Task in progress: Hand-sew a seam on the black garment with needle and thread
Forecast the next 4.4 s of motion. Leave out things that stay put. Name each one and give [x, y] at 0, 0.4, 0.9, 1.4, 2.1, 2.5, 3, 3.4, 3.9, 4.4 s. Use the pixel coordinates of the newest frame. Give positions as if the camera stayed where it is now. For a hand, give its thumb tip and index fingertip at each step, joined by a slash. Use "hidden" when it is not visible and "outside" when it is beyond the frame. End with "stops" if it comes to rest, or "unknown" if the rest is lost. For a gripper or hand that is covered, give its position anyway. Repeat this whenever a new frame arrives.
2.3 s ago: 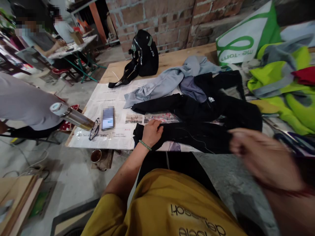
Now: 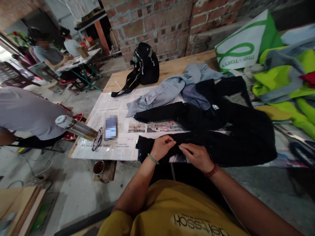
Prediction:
black garment: [236, 131] [234, 131] [233, 130] [233, 130] [232, 130] [233, 130] [232, 121] [234, 130] stops
sewing needle with thread: [179, 146] [180, 146] [177, 144] hidden hidden [178, 144] [178, 141] [178, 141] [177, 138] [178, 137]
left hand: [175, 142]/[174, 144] [174, 142]/[174, 143] [174, 143]/[175, 144] [178, 146]/[181, 148] [178, 146]/[181, 144] [178, 146]/[181, 145] [178, 147]/[181, 145] [177, 147]/[181, 145] [177, 147]/[179, 145] [179, 148]/[181, 148]
right hand: [181, 148]/[177, 147] [184, 149]/[179, 147] [181, 148]/[178, 147] [183, 147]/[180, 149] [184, 148]/[181, 145] [185, 149]/[182, 150] [200, 134]/[197, 132] [177, 141]/[177, 143] [177, 136]/[177, 137] [178, 134]/[180, 135]

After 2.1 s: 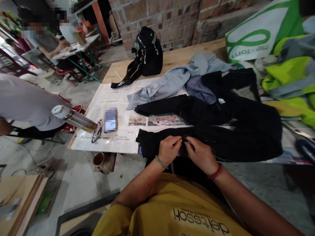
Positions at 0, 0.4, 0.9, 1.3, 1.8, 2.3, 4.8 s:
black garment: [241, 125] [243, 125] [242, 114] [244, 125] stops
sewing needle with thread: hidden [181, 138] [181, 135] [181, 135] [180, 131] [181, 131] hidden
right hand: [187, 143]/[183, 139] [188, 143]/[185, 144] [206, 128]/[203, 126] [180, 135]/[180, 137] [180, 130]/[180, 131] [181, 128]/[183, 129] unknown

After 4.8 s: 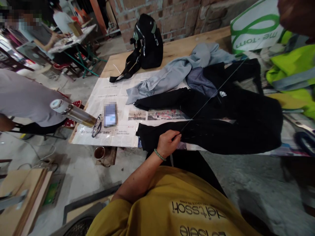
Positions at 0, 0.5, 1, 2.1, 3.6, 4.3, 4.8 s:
black garment: [242, 118] [243, 109] [246, 118] [243, 118] [237, 118] stops
sewing needle with thread: hidden [192, 111] [192, 121] [199, 121] [176, 127] stops
left hand: [180, 135]/[181, 135] [180, 135]/[182, 136] [168, 140]/[168, 141] [142, 129]/[147, 125] [173, 130]/[174, 131] stops

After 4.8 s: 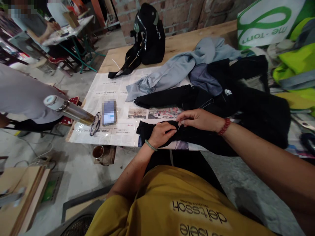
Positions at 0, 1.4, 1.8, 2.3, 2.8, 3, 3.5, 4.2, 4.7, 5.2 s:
right hand: [180, 123]/[176, 123] [178, 117]/[176, 121] [180, 134]/[175, 129] [179, 130]/[178, 131] [180, 128]/[180, 130] [182, 126]/[182, 129] [180, 124]/[177, 125] stops

